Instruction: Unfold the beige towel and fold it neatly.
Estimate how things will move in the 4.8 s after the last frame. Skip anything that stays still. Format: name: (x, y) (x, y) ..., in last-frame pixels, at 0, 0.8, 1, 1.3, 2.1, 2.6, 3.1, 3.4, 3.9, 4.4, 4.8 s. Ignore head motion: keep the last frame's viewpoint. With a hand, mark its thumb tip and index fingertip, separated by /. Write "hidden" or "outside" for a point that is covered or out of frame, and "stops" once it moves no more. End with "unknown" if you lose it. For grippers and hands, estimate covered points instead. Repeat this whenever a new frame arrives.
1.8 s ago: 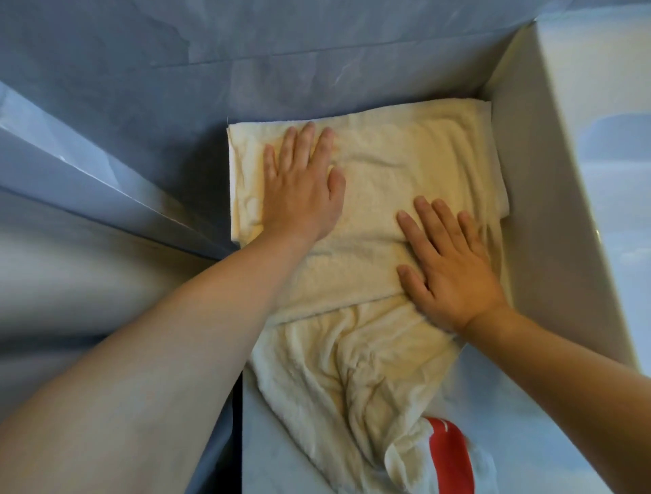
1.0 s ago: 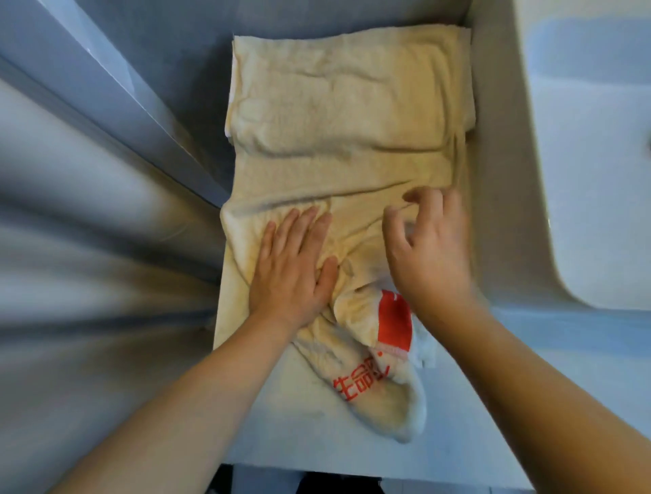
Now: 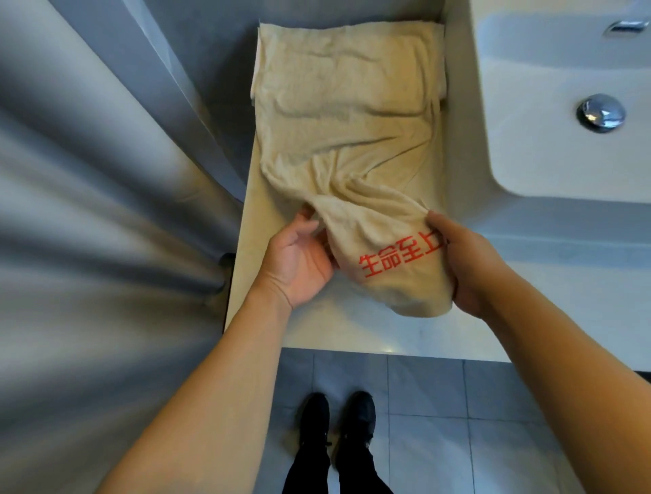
beige towel with red lettering: (351, 163) (353, 198) (353, 203) (353, 205) (350, 210) (352, 197) (355, 188) (355, 190) (356, 215) (356, 215) (357, 197)
left hand: (323, 222)/(330, 199) (237, 271)/(235, 284) (241, 294)/(228, 282) (319, 220)/(309, 186) (327, 161)/(320, 128) (314, 225)/(303, 189) (326, 256)/(315, 212) (305, 284)/(295, 243) (297, 171)/(280, 134) (280, 39)/(276, 27) (257, 30)/(257, 18)
right hand: (422, 214)/(405, 231) (477, 310)/(475, 320) (468, 338)/(468, 344) (387, 216)/(398, 183) (380, 190)/(388, 159) (385, 188)/(391, 158) (391, 265)/(398, 231) (398, 282)/(410, 244) (369, 168)/(379, 134) (388, 46)/(402, 31) (401, 48)/(408, 32)

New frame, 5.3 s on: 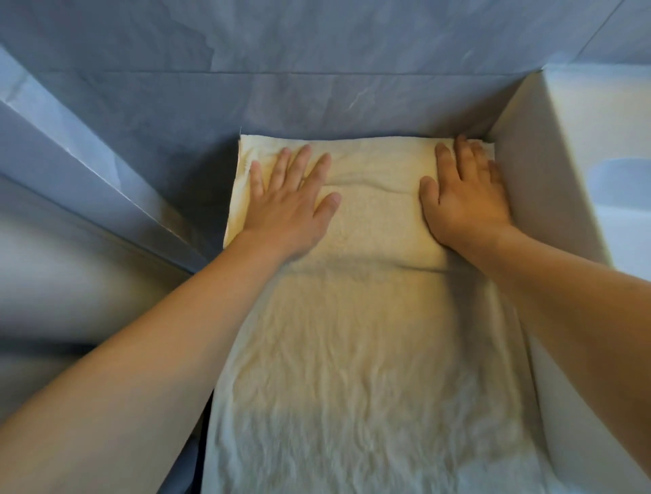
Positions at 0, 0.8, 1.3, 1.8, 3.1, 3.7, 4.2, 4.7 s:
beige towel with red lettering: (371, 326) (390, 453) outside outside (362, 274) (373, 267) (381, 270) (379, 269)
left hand: (329, 194)/(322, 156) outside outside outside (234, 144)/(238, 151) (255, 145)/(237, 124) (346, 172)/(347, 148) (337, 181)/(330, 146)
right hand: (428, 180)/(445, 147) outside outside outside (488, 140)/(478, 141) unknown

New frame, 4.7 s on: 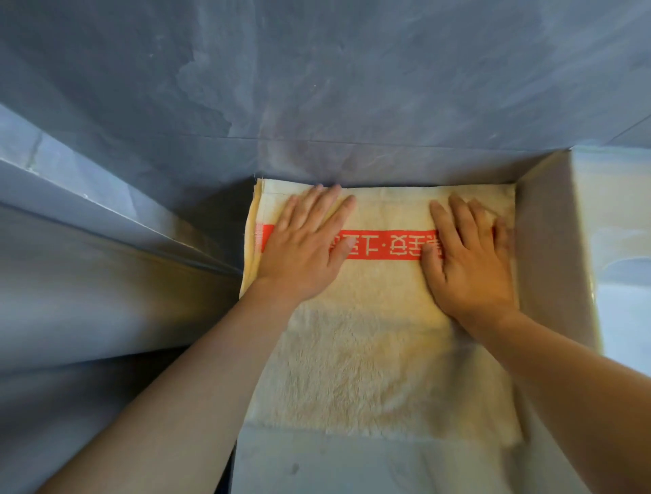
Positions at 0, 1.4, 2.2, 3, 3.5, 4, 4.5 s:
beige towel with red lettering: (381, 311) (379, 328) (375, 342) (378, 326) (379, 260) (375, 263) (392, 252)
left hand: (347, 234)/(342, 194) (338, 307)/(329, 265) (326, 412)/(296, 341) (217, 288)/(232, 295) (247, 192)/(249, 192) (261, 218)/(243, 207) (390, 254)/(380, 210)
right hand: (430, 244)/(438, 205) (410, 376)/(415, 324) (424, 386)/(448, 331) (524, 296)/(523, 265) (512, 208)/(512, 207) (417, 251)/(434, 220) (408, 250)/(440, 202)

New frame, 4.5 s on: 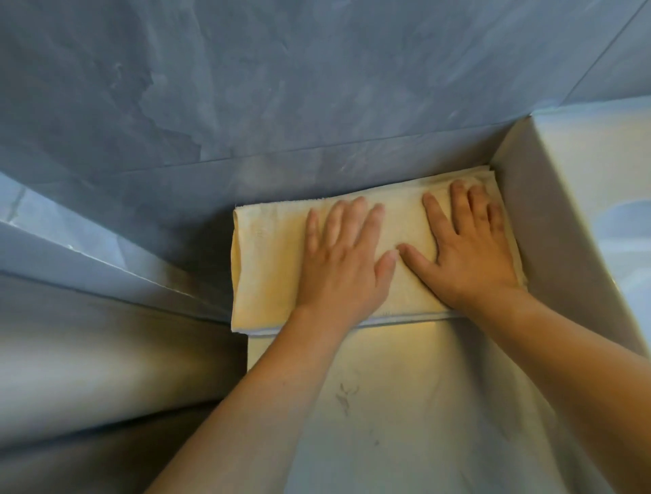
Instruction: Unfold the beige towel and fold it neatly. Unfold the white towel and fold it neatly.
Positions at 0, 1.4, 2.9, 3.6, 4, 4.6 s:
beige towel with red lettering: (387, 244) (382, 257) stops
left hand: (387, 249)/(369, 210) outside/(409, 429) outside unknown
right hand: (405, 244)/(429, 194) outside/(510, 491) outside outside outside unknown

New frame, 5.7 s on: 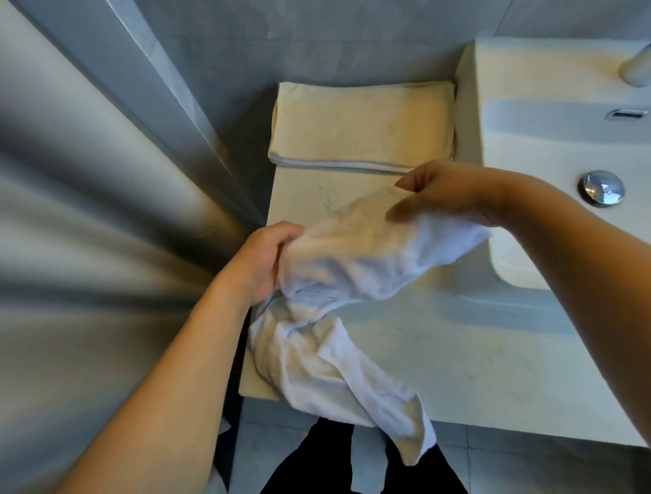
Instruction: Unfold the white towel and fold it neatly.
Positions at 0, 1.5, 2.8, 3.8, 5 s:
white towel: (331, 285) (356, 195) (351, 190) (353, 193) (352, 201)
left hand: (305, 232)/(311, 236) (298, 134)/(294, 103) (290, 180)/(294, 187) (297, 212)/(294, 220) (282, 216)/(279, 220)
right hand: (386, 219)/(390, 219) (433, 108)/(436, 80) (386, 206)/(381, 200) (390, 187)/(407, 214) (414, 245)/(414, 248)

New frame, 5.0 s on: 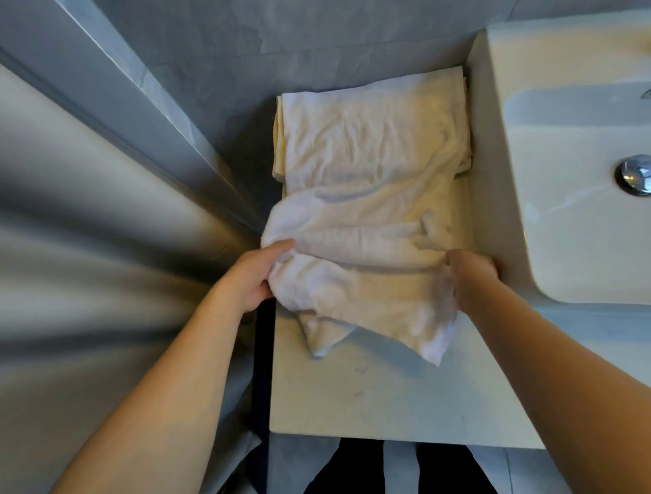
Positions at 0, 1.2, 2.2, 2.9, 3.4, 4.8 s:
white towel: (366, 214) (378, 279) (393, 270) (373, 232) (374, 229) (379, 227)
left hand: (297, 245)/(293, 248) (293, 407)/(287, 412) (358, 151)/(349, 123) (286, 123)/(276, 106) (313, 110)/(300, 90) (348, 138)/(335, 107)
right hand: (441, 260)/(440, 261) (510, 400)/(506, 412) (428, 137)/(441, 117) (415, 142)/(431, 112) (417, 141)/(430, 115) (413, 145)/(423, 116)

